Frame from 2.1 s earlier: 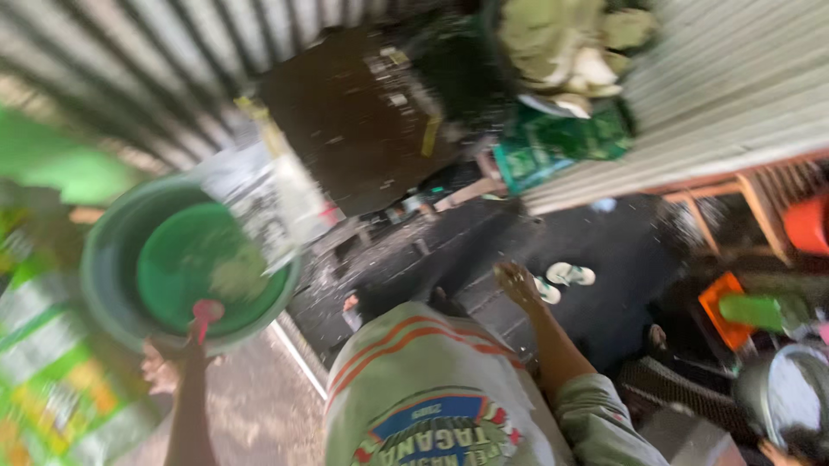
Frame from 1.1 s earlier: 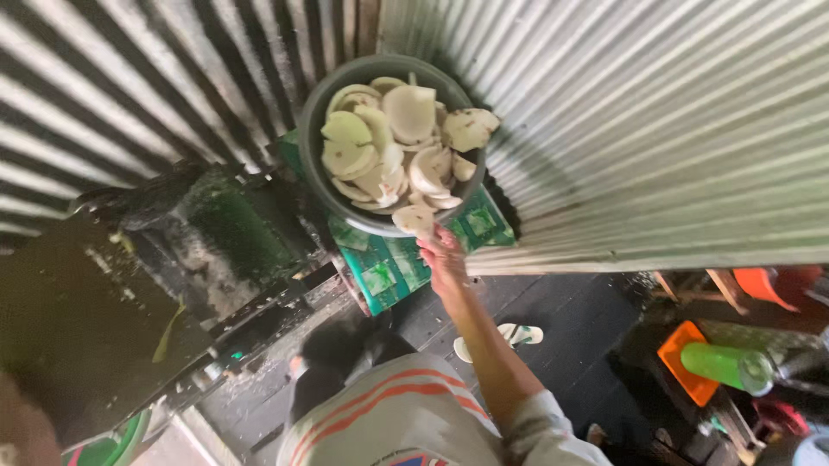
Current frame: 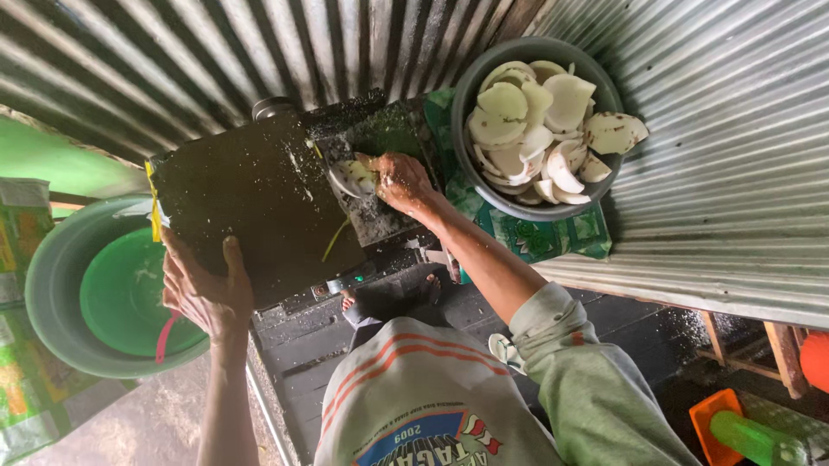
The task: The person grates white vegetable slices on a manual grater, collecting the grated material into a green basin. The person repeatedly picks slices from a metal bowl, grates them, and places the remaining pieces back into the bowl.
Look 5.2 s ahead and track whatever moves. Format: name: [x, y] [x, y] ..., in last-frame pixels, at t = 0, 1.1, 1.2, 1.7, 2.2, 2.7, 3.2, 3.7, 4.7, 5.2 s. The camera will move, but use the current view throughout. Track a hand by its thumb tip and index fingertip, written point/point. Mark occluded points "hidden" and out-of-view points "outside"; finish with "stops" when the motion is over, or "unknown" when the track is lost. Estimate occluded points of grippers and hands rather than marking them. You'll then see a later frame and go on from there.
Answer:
small white coconut slice: [354, 176] [344, 176] [344, 177] [338, 181] [382, 200] [358, 223] [374, 191] [345, 195] [339, 197] [330, 198]
left hand: [234, 242]/[155, 233] [230, 245]/[157, 239] [231, 246]/[157, 239] [230, 248]/[156, 242] [228, 252]/[154, 245] [229, 253]/[157, 248] [231, 253]/[157, 245] [238, 253]/[163, 244] [227, 257]/[154, 253] [220, 260]/[147, 259]
right hand: [380, 179]/[365, 160] [377, 170]/[369, 168] [376, 172]/[368, 170] [362, 181]/[357, 170] [412, 192]/[400, 176] [381, 229]/[372, 206] [409, 182]/[403, 170] [374, 196]/[371, 188] [371, 187]/[364, 178] [371, 197]/[367, 194]

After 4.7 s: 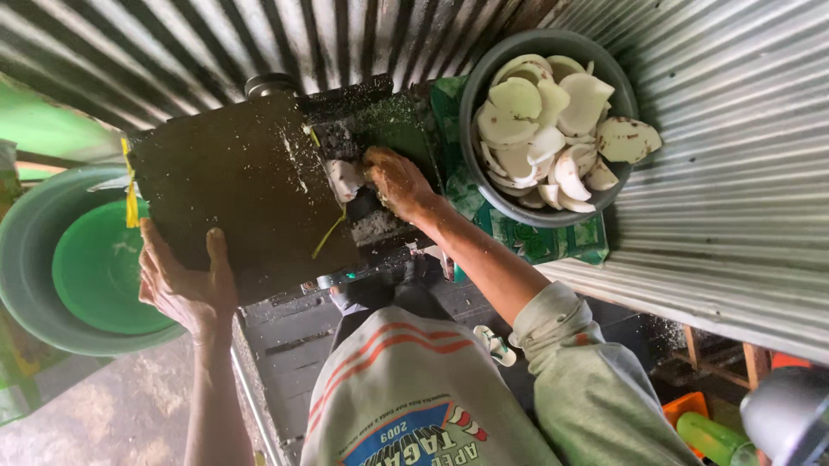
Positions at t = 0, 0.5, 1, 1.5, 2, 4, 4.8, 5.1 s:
round white coconut slice: hidden hidden hidden hidden hidden [544, 164] [372, 175] [352, 169]
left hand: [220, 234]/[141, 226] [213, 236]/[134, 231] [212, 235]/[134, 228] [215, 237]/[136, 230] [215, 236]/[136, 230] [190, 232]/[131, 229] [206, 233]/[129, 230] [205, 233]/[129, 229]
right hand: [375, 168]/[368, 158] [373, 179]/[370, 175] [356, 172]/[359, 172] [355, 176]/[351, 169] [362, 175]/[354, 175] [570, 159]/[560, 146] [378, 177]/[366, 141] [364, 173]/[350, 138]

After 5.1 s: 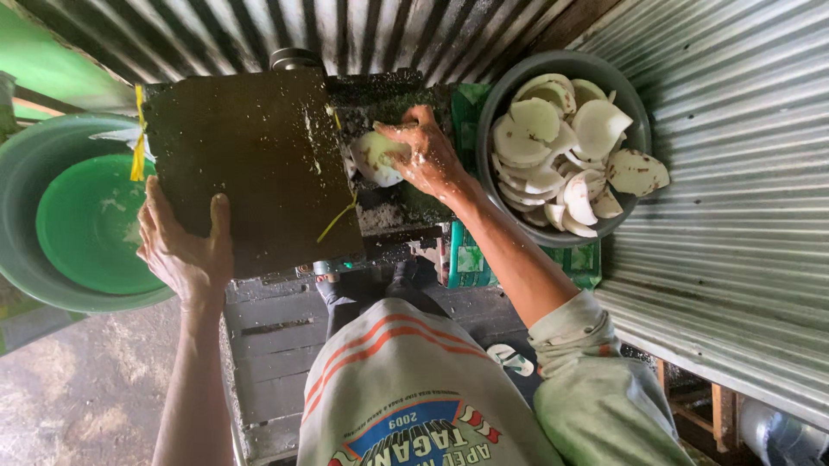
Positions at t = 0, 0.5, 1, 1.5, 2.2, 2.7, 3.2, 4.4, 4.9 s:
round white coconut slice: [377, 158] [368, 153] [361, 150] [357, 155] [362, 160] [360, 160] [360, 163] stops
right hand: [387, 164]/[380, 127] [384, 155]/[378, 129] [375, 155]/[377, 129] [363, 160]/[374, 142] [378, 160]/[373, 142] [387, 159]/[386, 154] [378, 159]/[374, 139] [378, 175]/[372, 152] [378, 177]/[362, 153]

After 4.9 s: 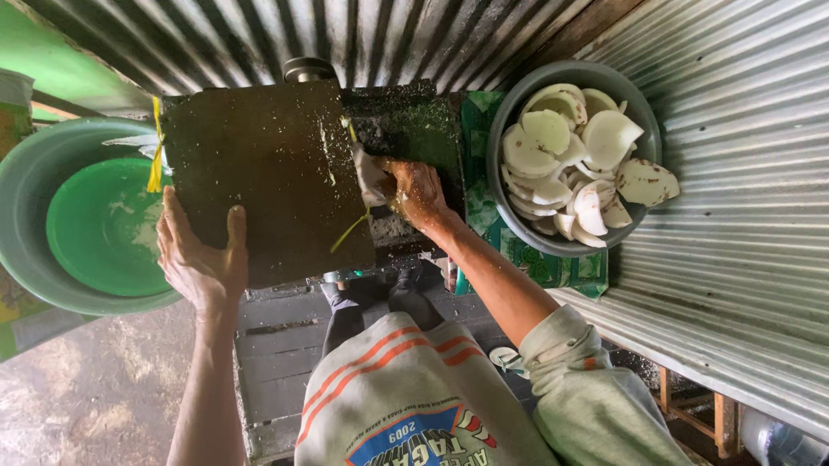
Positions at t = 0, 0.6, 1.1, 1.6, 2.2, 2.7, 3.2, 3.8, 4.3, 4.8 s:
right hand: [388, 185]/[373, 161] [385, 190]/[381, 170] [386, 164]/[372, 153] [385, 168]/[383, 147] [367, 163]/[380, 162] [391, 168]/[387, 161] [382, 172]/[382, 173] [384, 157]/[375, 172] [377, 167]/[366, 174] [378, 170]/[370, 170]

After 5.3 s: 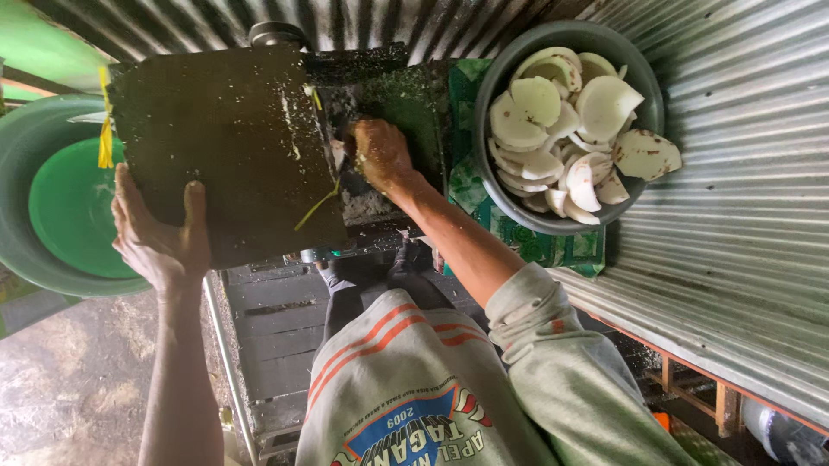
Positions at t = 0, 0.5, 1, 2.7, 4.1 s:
curved white coconut slice: hidden hidden hidden [573, 109] [559, 133]
stack of white coconut slices: [523, 115] [523, 115] [523, 115] [527, 127] [509, 235]
left hand: [196, 187]/[115, 169] [187, 188]/[145, 169] [174, 198]/[179, 206] [379, 162]/[343, 115] [518, 215]/[532, 186]
right hand: [353, 135]/[356, 146] [351, 129]/[346, 135] [585, 146]/[612, 103] [564, 120]/[584, 90] [573, 143]/[569, 112]

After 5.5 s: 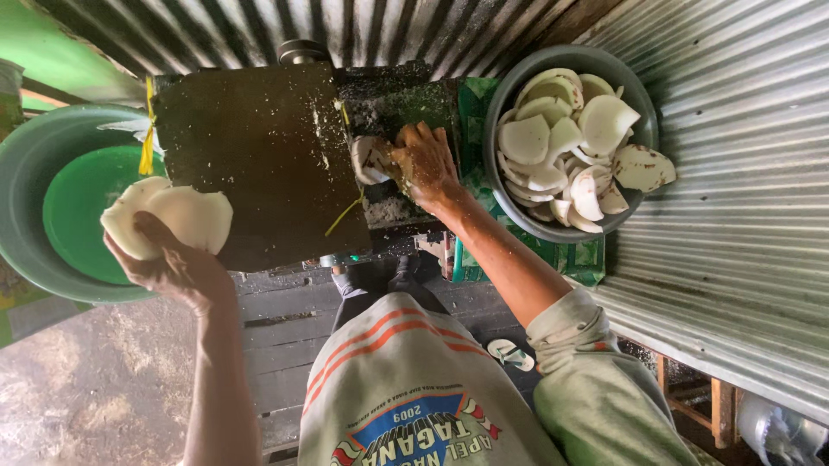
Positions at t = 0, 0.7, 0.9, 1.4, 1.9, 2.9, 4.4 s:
stack of white coconut slices: [168, 219] [167, 225] [169, 229] [166, 228] [166, 228] [159, 226] [153, 228]
left hand: [136, 217]/[122, 210] [133, 226]/[125, 217] [137, 229]/[128, 221] [135, 230]/[124, 222] [136, 233]/[125, 224] [129, 234]/[122, 223] [130, 234]/[105, 232]
right hand: [389, 172]/[392, 164] [392, 157]/[392, 161] [387, 152]/[388, 152] [376, 163]/[375, 154] [387, 147]/[387, 157] [378, 145]/[367, 159] [380, 132]/[386, 158]

